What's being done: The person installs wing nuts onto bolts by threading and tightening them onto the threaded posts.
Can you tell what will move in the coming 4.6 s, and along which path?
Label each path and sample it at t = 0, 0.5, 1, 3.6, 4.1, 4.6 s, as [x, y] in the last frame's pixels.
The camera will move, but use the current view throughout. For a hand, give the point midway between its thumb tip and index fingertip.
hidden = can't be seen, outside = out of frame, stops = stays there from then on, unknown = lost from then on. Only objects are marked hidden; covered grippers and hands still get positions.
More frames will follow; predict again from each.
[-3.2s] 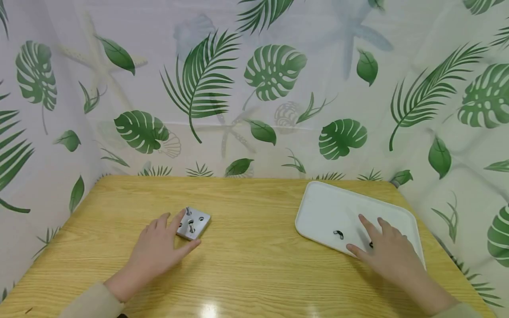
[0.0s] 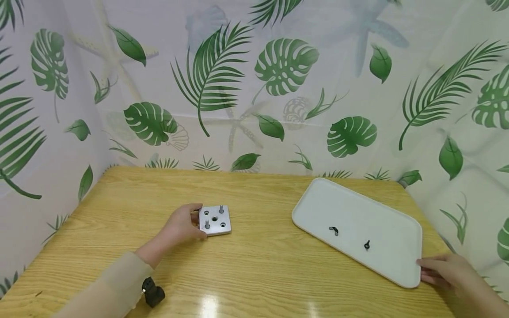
square metal plate with threaded posts: [215, 220] [226, 224] [240, 229] [263, 237] stops
left hand: [217, 216] [227, 218] [240, 222] [260, 229] stops

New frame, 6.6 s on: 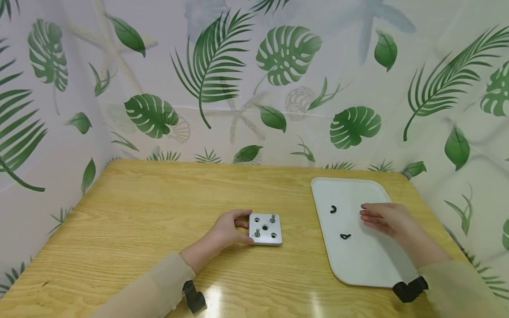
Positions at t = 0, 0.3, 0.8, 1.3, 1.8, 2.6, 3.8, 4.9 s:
black wing nut: [334, 209] [334, 209] [334, 209] [334, 209] [333, 210] [337, 208] [326, 206] [299, 205]
right hand: [359, 202] [351, 200] [344, 200] [338, 202] [336, 205] [338, 203] [327, 199] [302, 201]

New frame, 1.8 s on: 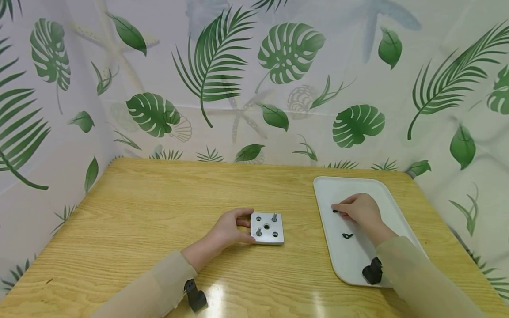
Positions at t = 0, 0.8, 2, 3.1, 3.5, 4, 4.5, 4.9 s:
black wing nut: [336, 209] [339, 208] [328, 206] [301, 205] [290, 207] [278, 209] [275, 210] [274, 212]
right hand: [338, 205] [340, 202] [329, 198] [304, 200] [295, 203] [285, 205] stops

